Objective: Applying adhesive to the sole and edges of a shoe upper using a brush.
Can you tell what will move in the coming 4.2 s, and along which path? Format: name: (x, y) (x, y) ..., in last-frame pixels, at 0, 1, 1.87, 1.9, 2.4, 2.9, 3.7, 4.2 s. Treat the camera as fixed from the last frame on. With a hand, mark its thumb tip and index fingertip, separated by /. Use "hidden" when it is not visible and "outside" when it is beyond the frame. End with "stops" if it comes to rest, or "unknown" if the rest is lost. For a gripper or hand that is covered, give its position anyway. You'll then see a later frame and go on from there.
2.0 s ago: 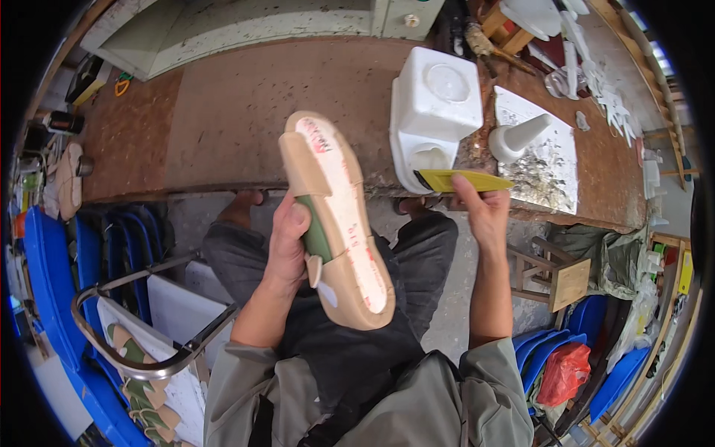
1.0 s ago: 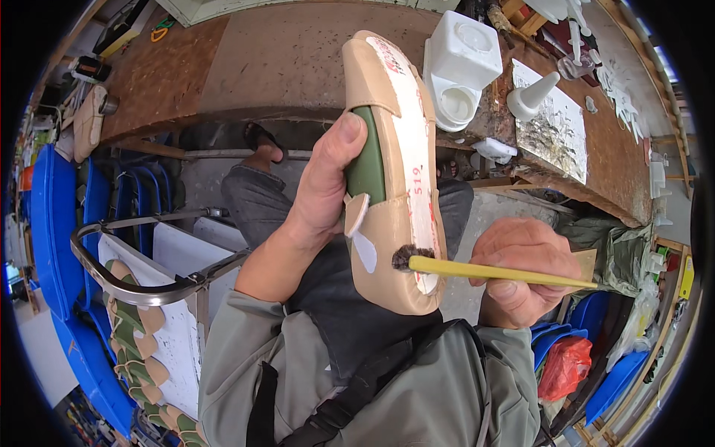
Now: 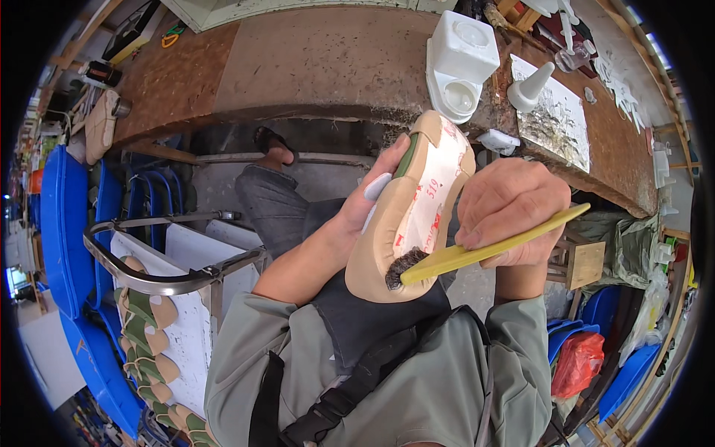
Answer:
yellow glue brush: (489, 248) (537, 282) (474, 90) (474, 59) (569, 139) (571, 141) (563, 133) (546, 133)
beige and green sandal upper: (411, 207) (404, 161) (383, 150) (384, 150) (355, 55) hidden hidden hidden
left hand: (403, 143)/(427, 153) (359, 89)/(431, 106) (297, 121)/(373, 78) (300, 122)/(375, 80) (309, 12)/(371, 21) unknown
right hand: (486, 273)/(474, 239) (544, 302)/(524, 277) (473, 86)/(455, 92) (472, 59)/(456, 65) (583, 130)/(576, 122) (580, 130)/(575, 128) (571, 124)/(565, 122) (558, 123)/(550, 119)

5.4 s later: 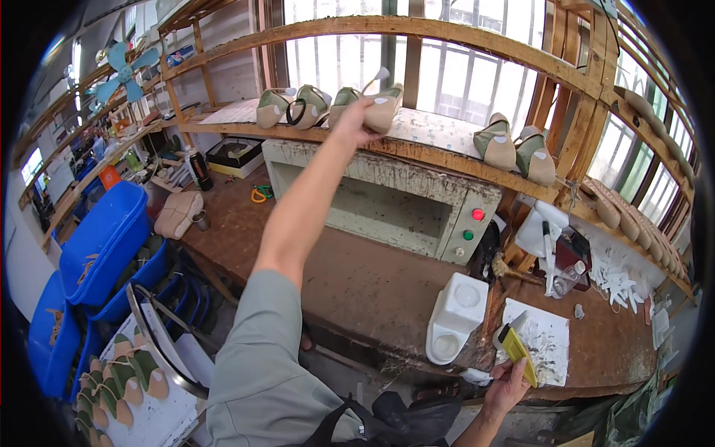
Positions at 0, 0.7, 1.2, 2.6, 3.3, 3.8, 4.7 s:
yellow glue brush: (517, 353) (468, 360) (459, 357) (456, 381) (447, 415) (461, 411) (442, 443)
beige and green sandal upper: (381, 111) (354, 328) (369, 379) (390, 410) (390, 415) (394, 417) (394, 406)
left hand: (373, 99)/(377, 106) (376, 344)/(369, 318) (370, 364)/(366, 345) (371, 423)/(381, 402) (379, 422)/(375, 421) (385, 422)/(380, 424) (389, 406)/(391, 407)
right hand: (526, 359)/(519, 347) (466, 359)/(466, 353) (455, 355)/(456, 351) (448, 385)/(458, 374) (440, 421)/(449, 407) (459, 417)/(460, 411) outside/(444, 439)

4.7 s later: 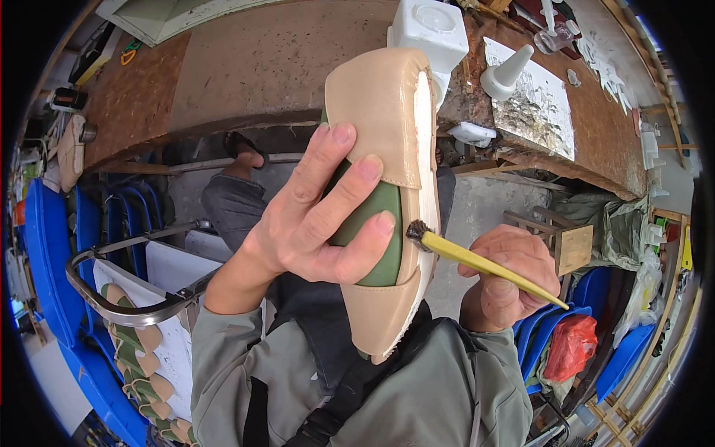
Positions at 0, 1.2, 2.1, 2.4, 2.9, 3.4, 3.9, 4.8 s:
yellow glue brush: (486, 265) (514, 237) (513, 237) (505, 283) (490, 186) (457, 107) (459, 106) (452, 250)
beige and green sandal upper: (383, 207) (383, 200) (389, 194) (386, 190) (377, 194) (333, 136) (348, 121) (347, 152)
left hand: (374, 208)/(378, 215) (380, 223)/(399, 231) (383, 210)/(402, 212) (378, 207)/(397, 209) (349, 192)/(351, 175) (338, 134)/(311, 99) (347, 128)/(321, 99) (331, 149)/(319, 137)
right hand: (477, 280)/(489, 257) (528, 249)/(519, 219) (516, 261)/(517, 227) (507, 299)/(504, 270) (496, 195)/(485, 180) (451, 103)/(447, 102) (458, 101)/(454, 101) (443, 254)/(447, 228)

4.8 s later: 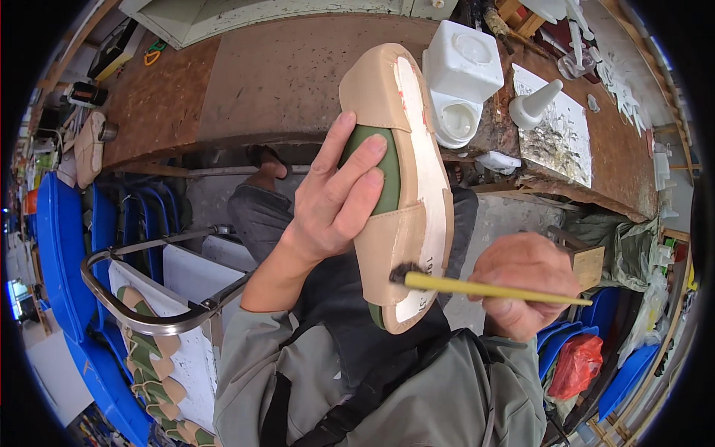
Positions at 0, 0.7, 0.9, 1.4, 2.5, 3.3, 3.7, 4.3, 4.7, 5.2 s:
yellow glue brush: (492, 291) (496, 323) (499, 332) (512, 331) (537, 304) (555, 277) (552, 313) (548, 291) (551, 253) (538, 320)
beige and green sandal upper: (398, 190) (405, 218) (413, 225) (430, 260) (445, 274) (447, 269) (435, 267) (406, 217) (416, 224) (432, 229)
left hand: (380, 184)/(375, 176) (393, 207)/(388, 180) (400, 216)/(396, 178) (422, 264)/(430, 205) (442, 329)/(476, 269) (440, 319)/(473, 271) (429, 287)/(445, 222) (378, 208)/(394, 176) (395, 215)/(395, 170) (436, 257)/(431, 189)
right hand: (483, 293)/(489, 272) (486, 333)/(495, 308) (486, 341)/(497, 319) (501, 345)/(511, 323) (537, 329)/(538, 293) (554, 297)/(552, 271) (549, 331)/(551, 301) (538, 311)/(544, 279) (549, 261)/(546, 242) (549, 320)/(549, 311)

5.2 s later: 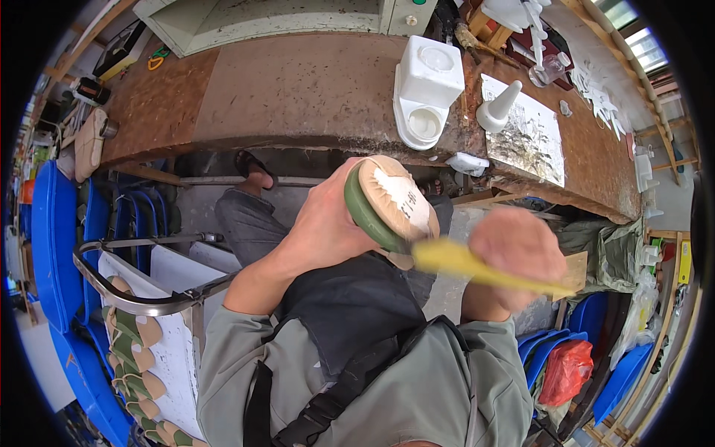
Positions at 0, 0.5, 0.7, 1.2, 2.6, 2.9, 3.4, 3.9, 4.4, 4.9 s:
yellow glue brush: (489, 270) (501, 270) (516, 160) (444, 135) (451, 159) (457, 195) (452, 186) (454, 214) (457, 252) (466, 213)
beige and green sandal upper: (391, 208) (384, 189) (362, 176) (308, 180) (368, 181) (371, 183) (370, 182) (366, 187) (361, 188) (356, 188)
left hand: (397, 235)/(389, 172) (403, 244)/(410, 188) (361, 233)/(370, 159) (259, 150)/(317, 138) (355, 216)/(363, 139) (356, 203)/(369, 136) (355, 171)/(367, 127) (353, 171)/(361, 125) unknown
right hand: (501, 271)/(498, 260) (519, 266)/(512, 243) (529, 161)/(518, 148) (436, 133)/(434, 132) (442, 169)/(448, 148) (462, 200)/(457, 182) (461, 200)/(452, 177) (457, 228)/(459, 206) (452, 267)/(457, 241) (466, 229)/(463, 207)

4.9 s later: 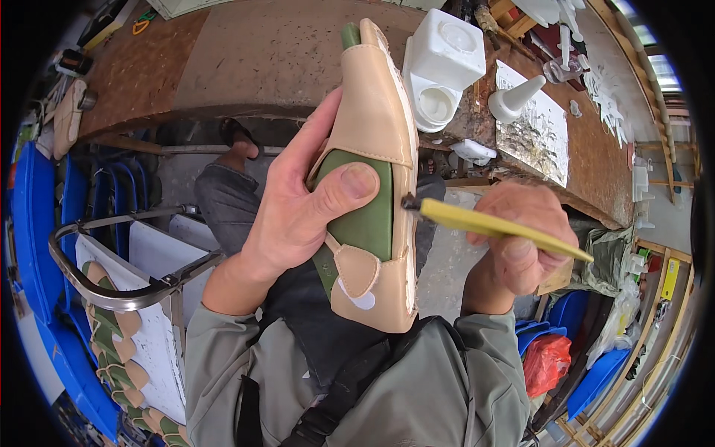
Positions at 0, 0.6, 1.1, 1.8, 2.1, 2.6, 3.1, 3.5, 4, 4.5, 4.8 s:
yellow glue brush: (498, 227) (501, 222) (511, 168) (470, 124) (457, 121) (487, 149) (460, 208) (455, 272) (454, 314) (455, 289) (456, 278)
beige and green sandal upper: (370, 181) (372, 178) (378, 183) (343, 149) (344, 137) (365, 125) (355, 150) (350, 172) (355, 196) (365, 222) (370, 235)
left hand: (373, 174)/(355, 93) (375, 190)/(353, 94) (371, 224)/(361, 110) (294, 110)/(345, 111) (302, 102)/(341, 104) (329, 84)/(358, 86) (311, 101)/(352, 88) (299, 114)/(354, 104) (316, 117)/(369, 127) (359, 146)/(406, 170) (367, 173)/(414, 176)
right hand: (497, 246)/(495, 218) (500, 241)/(499, 213) (523, 174)/(503, 150) (464, 121)/(461, 119) (451, 118)/(448, 116) (495, 143)/(481, 138) (446, 218)/(454, 196) (443, 286)/(450, 258) (442, 323)/(450, 297) (454, 309)/(446, 269) (463, 306)/(445, 266)

